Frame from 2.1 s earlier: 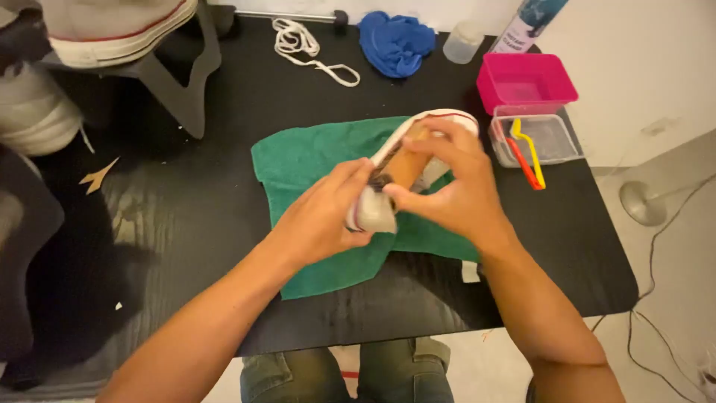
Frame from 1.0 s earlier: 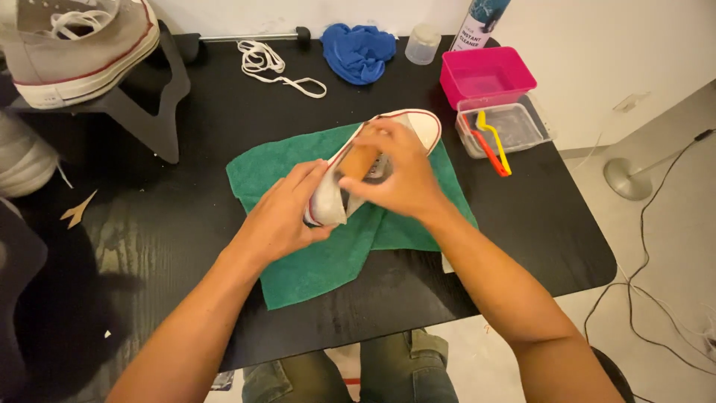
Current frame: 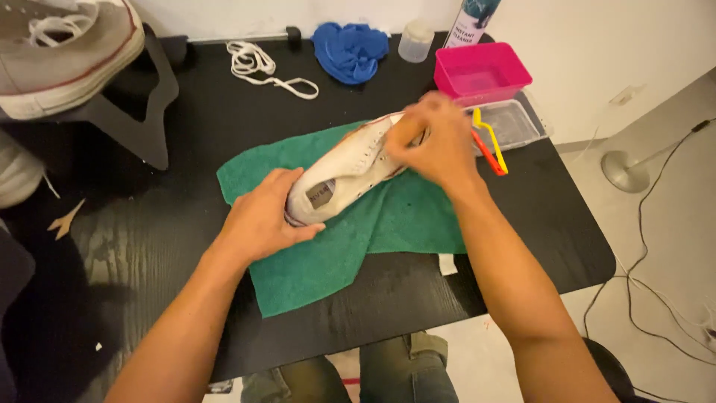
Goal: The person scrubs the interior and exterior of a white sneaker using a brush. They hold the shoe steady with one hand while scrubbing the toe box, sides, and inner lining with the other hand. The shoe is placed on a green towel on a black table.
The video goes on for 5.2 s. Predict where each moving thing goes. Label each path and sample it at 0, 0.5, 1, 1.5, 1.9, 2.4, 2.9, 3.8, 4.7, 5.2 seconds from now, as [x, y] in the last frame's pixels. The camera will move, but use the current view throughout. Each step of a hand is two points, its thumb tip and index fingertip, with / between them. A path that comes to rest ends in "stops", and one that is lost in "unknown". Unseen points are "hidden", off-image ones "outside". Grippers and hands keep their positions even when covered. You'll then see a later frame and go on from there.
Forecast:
wooden scrub brush: [405, 131] [390, 165] [370, 179] [407, 140] [396, 141] [385, 144] [400, 140] [519, 113] [530, 95] [454, 99]
left hand: [317, 236]/[300, 175] [323, 228]/[297, 187] [324, 227]/[297, 188] [326, 226]/[297, 188] [325, 230]/[297, 195] [328, 227]/[300, 194] [328, 227]/[299, 192] [309, 222]/[289, 179] [316, 228]/[282, 150] [311, 230]/[290, 164]
right hand: [390, 146]/[404, 117] [376, 181]/[383, 160] [358, 203]/[359, 160] [392, 160]/[416, 109] [381, 163]/[400, 110] [377, 183]/[386, 115] [394, 175]/[399, 108] [494, 130]/[531, 93] [511, 95]/[550, 74] [436, 119]/[466, 79]

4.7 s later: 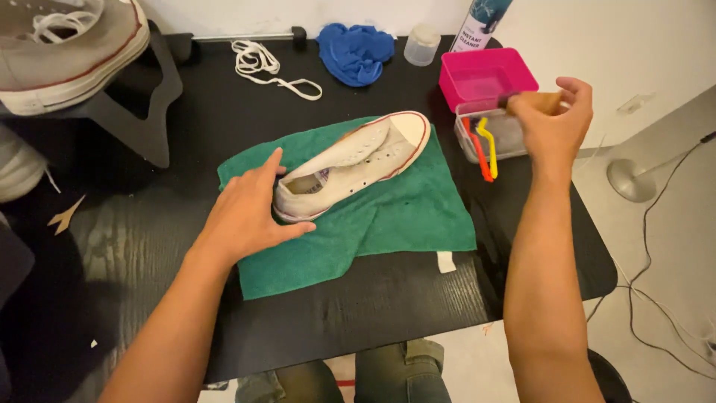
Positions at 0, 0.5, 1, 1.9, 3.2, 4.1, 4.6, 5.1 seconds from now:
white canvas sneaker without laces: [351, 166] [351, 165] [345, 168] [355, 168] [356, 169] [357, 166] [366, 168] [358, 170]
wooden scrub brush: [534, 103] [456, 105] [408, 128] [406, 132] [406, 144] [369, 155] [347, 166] [376, 136]
left hand: [312, 231]/[281, 152] [308, 233]/[289, 166] [314, 240]/[303, 174] [308, 240]/[313, 172] [308, 240]/[314, 170] [311, 238]/[315, 170] [309, 237]/[319, 173] [306, 236]/[321, 173]
right hand: [514, 102]/[556, 82] [437, 125]/[468, 85] [393, 155]/[410, 118] [392, 160]/[411, 99] [394, 169]/[401, 133] [348, 183]/[370, 131] [328, 199]/[339, 150] [360, 155]/[373, 136]

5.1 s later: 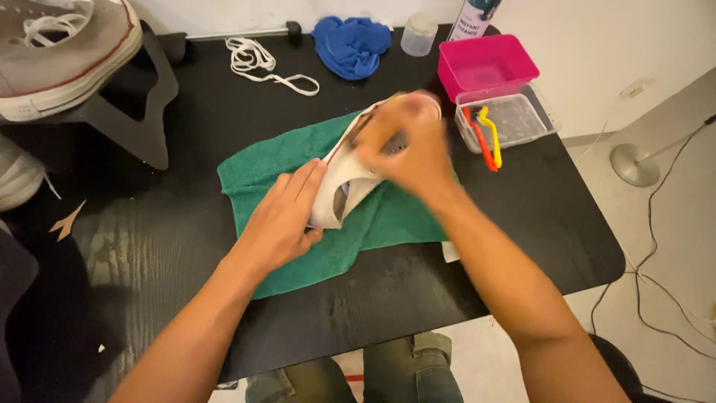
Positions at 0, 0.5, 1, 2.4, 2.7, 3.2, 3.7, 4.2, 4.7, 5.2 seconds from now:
wooden scrub brush: [377, 128] [398, 119] [380, 138] [385, 123] [371, 135] [392, 115] [397, 122] [382, 139] [372, 172] [394, 133]
left hand: [310, 232]/[323, 167] [312, 231]/[326, 166] [317, 230]/[323, 165] [316, 229]/[328, 171] [314, 228]/[327, 173] [318, 229]/[334, 175] [316, 229]/[325, 172] [319, 233]/[317, 172] [324, 232]/[302, 177] [336, 210]/[319, 196]
right hand: [361, 147]/[374, 128] [378, 138]/[404, 100] [362, 162]/[377, 118] [365, 146]/[393, 103] [356, 165]/[376, 115] [372, 140]/[398, 99] [381, 143]/[400, 105] [363, 167]/[376, 129] [363, 205]/[361, 160] [377, 155]/[394, 116]

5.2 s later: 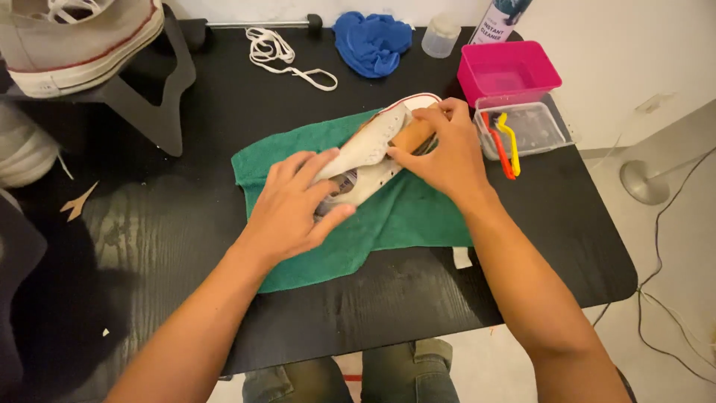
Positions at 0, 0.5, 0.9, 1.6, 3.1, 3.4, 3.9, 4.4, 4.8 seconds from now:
white canvas sneaker without laces: [371, 154] [376, 151] [372, 149] [370, 155] [378, 148] [373, 142] [368, 142] [375, 137] [373, 133]
wooden scrub brush: [413, 135] [419, 146] [380, 154] [395, 150] [405, 152] [404, 144] [393, 152] [356, 192] [346, 205]
left hand: [351, 210]/[333, 194] [372, 220]/[350, 187] [371, 223]/[348, 192] [351, 217]/[349, 196] [360, 159]/[353, 166] [358, 154]/[350, 160] [357, 147]/[345, 160] stops
right hand: [394, 157]/[414, 118] [401, 176]/[412, 132] [367, 175]/[381, 138] [381, 171]/[394, 138] [388, 183]/[410, 139] [387, 173]/[408, 135] [378, 174]/[400, 143] [349, 230]/[358, 184] [336, 241]/[347, 196]

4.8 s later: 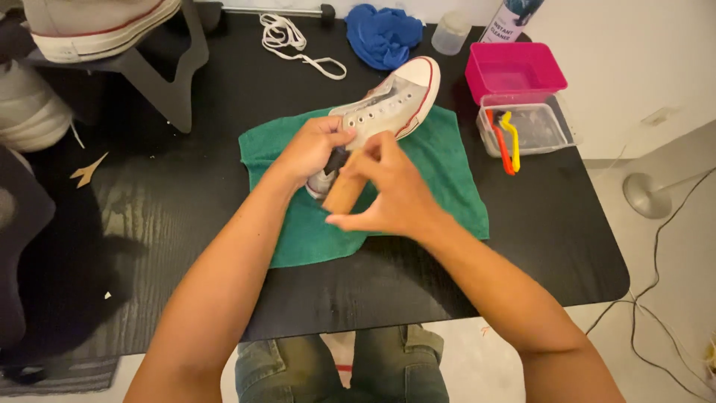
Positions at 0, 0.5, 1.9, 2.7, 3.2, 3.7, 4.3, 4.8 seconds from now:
white canvas sneaker without laces: [376, 121] [377, 126] [369, 131] [370, 136] [370, 134] [377, 140] [378, 143] [373, 144]
wooden scrub brush: [346, 187] [361, 168] [388, 134] [421, 102] [403, 123] [452, 87] [545, 71] [578, 71]
left hand: [355, 133]/[344, 145] [355, 135]/[345, 146] [361, 139]/[348, 156] [360, 139]/[340, 153] [368, 145]/[355, 164] [367, 145]/[345, 160] [385, 126]/[378, 135] [369, 92]/[381, 103]
right hand: [333, 221]/[347, 178] [350, 195]/[364, 158] [368, 164]/[390, 122] [390, 127]/[429, 94] [380, 160]/[409, 112] [420, 110]/[463, 77] [505, 85]/[564, 57] [542, 78]/[596, 60]

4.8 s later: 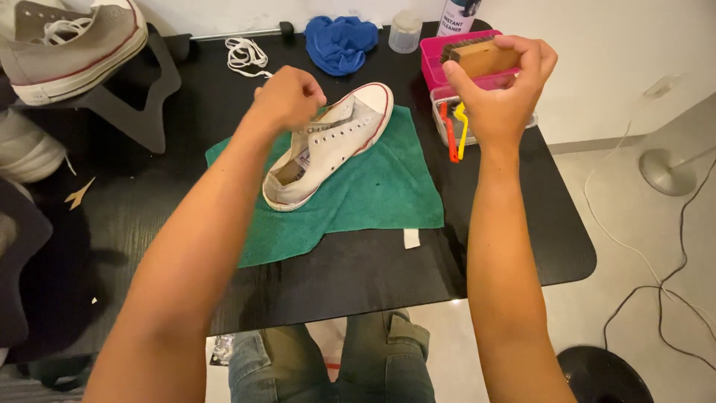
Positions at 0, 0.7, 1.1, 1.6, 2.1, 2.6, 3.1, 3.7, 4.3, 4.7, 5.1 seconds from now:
white canvas sneaker without laces: [329, 146] [329, 146] [329, 146] [329, 146] [320, 143] [324, 148] [323, 143] [299, 156] stops
wooden scrub brush: [481, 57] [498, 59] [510, 89] [488, 111] [503, 93] [500, 86] [494, 73] [329, 151] [347, 127] [346, 139] [332, 149]
left hand: [309, 99]/[321, 108] [250, 125]/[232, 112] [225, 140]/[227, 145] [251, 163]/[267, 150] [263, 179]/[258, 180] [269, 191]/[274, 174] [254, 175]/[269, 166] [287, 159]/[265, 157] [278, 163]/[270, 171] stops
right hand: [451, 67]/[494, 44] [471, 66]/[509, 47] [483, 93]/[519, 71] [469, 126]/[490, 92] [472, 101]/[513, 67] [478, 83]/[514, 58] [492, 60]/[516, 38] [317, 171]/[318, 143] [336, 146]/[345, 124] [339, 154]/[343, 133] [322, 162]/[327, 146]

